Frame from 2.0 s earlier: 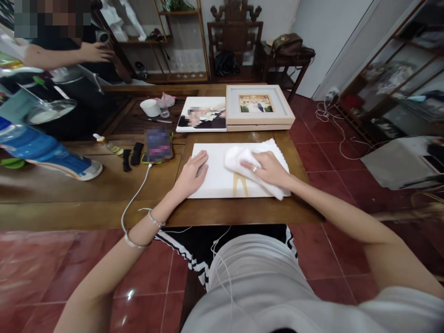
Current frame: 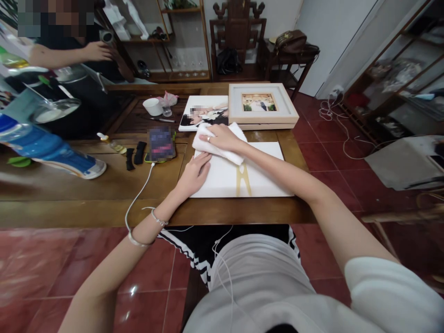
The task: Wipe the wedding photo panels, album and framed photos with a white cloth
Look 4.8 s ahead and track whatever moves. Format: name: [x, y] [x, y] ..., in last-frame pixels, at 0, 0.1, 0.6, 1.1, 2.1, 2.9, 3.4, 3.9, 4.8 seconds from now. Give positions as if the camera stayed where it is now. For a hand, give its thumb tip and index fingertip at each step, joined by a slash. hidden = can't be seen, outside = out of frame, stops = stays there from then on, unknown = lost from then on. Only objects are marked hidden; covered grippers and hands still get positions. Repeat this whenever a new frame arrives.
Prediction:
white cloth: [219, 142] [218, 140] [278, 147] [277, 170] [281, 162] [279, 180] [253, 153] [249, 163] [244, 157]
right hand: [201, 136]/[209, 142] [198, 136]/[206, 140] [267, 141]/[275, 148] [267, 172]/[282, 176] [272, 160]/[279, 166] [269, 184]/[284, 188] [239, 148]/[249, 156] [235, 161]/[248, 168] [227, 158]/[237, 164]

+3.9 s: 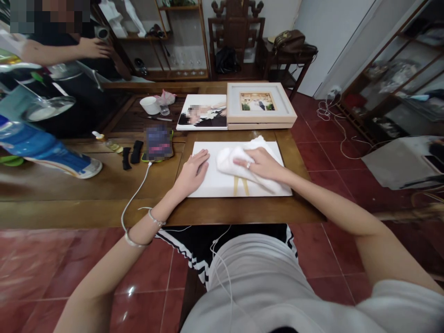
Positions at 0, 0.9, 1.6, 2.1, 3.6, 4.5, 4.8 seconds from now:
white cloth: [247, 163] [241, 157] [238, 176] [219, 139] [267, 142] [263, 141] [264, 168]
right hand: [233, 161]/[246, 168] [225, 158]/[235, 164] [222, 188]/[241, 182] [202, 132]/[209, 138] [259, 134]/[264, 140] [253, 132]/[259, 139] [250, 162]/[261, 170]

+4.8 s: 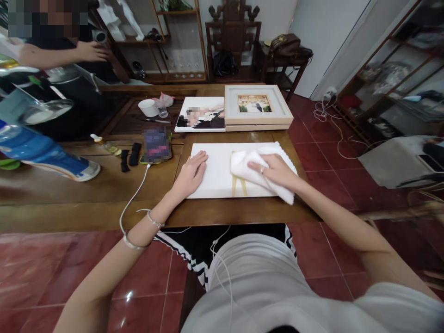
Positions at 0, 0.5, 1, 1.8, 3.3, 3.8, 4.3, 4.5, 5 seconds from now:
white cloth: [262, 168] [256, 151] [252, 173] [242, 160] [240, 157] [213, 139] [266, 144] [269, 166] [265, 153]
right hand: [249, 163]/[259, 171] [242, 141]/[249, 149] [237, 170]/[251, 178] [223, 161]/[236, 169] [219, 154]/[230, 159] [193, 135]/[200, 137] [253, 137]/[261, 144] [256, 164]/[270, 170] [252, 147]/[259, 153]

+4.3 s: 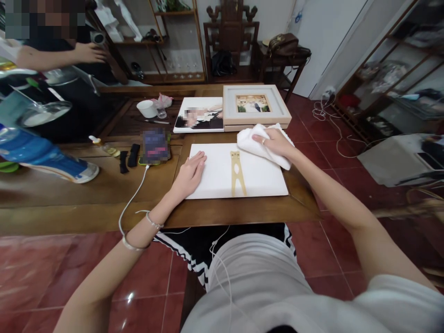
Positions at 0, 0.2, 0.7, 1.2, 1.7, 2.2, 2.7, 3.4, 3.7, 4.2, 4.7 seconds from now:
white cloth: [264, 144] [267, 166] [264, 153] [270, 168] [270, 160] [273, 173] [269, 156] [256, 185] [249, 145] [241, 186] [236, 146]
right hand: [252, 137]/[260, 144] [254, 164]/[269, 170] [251, 147]/[258, 153] [256, 164]/[268, 172] [257, 153]/[265, 159] [257, 170]/[271, 178] [255, 148]/[263, 155] [241, 178]/[253, 186] [236, 133]/[241, 142] [223, 196]/[243, 194] [221, 136]/[229, 145]

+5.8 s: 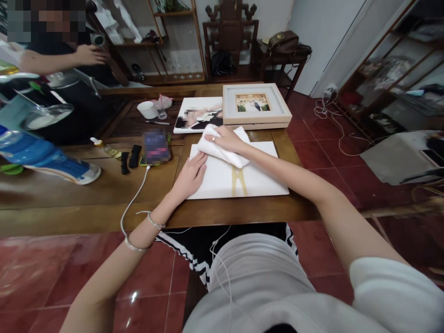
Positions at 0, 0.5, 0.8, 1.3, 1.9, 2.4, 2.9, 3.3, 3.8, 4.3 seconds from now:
white cloth: [223, 145] [243, 142] [274, 149] [271, 162] [273, 172] [267, 151] [266, 186] [266, 132] [259, 184] [243, 153]
right hand: [205, 136]/[213, 141] [227, 135]/[235, 142] [266, 142]/[274, 149] [256, 160]/[268, 164] [258, 167]/[269, 173] [252, 152]/[255, 152] [264, 212]/[247, 211] [261, 153]/[242, 154] [258, 208]/[240, 212] [232, 172]/[220, 167]

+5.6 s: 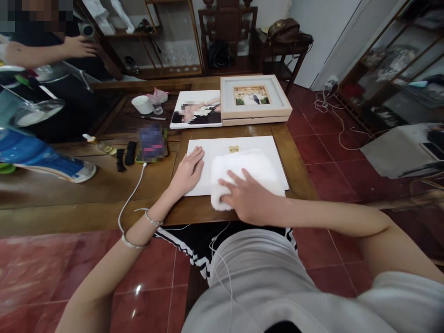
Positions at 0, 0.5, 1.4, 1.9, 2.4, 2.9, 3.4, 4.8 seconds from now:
white cloth: [245, 179] [203, 138] [278, 180] [267, 140] [279, 180] [267, 147] [268, 160] [239, 184]
right hand: [234, 201]/[221, 198] [194, 145]/[187, 148] [282, 206]/[265, 209] [265, 156]/[250, 154] [285, 204]/[266, 206] [262, 164]/[247, 161] [268, 179]/[251, 178] [227, 207]/[219, 206]

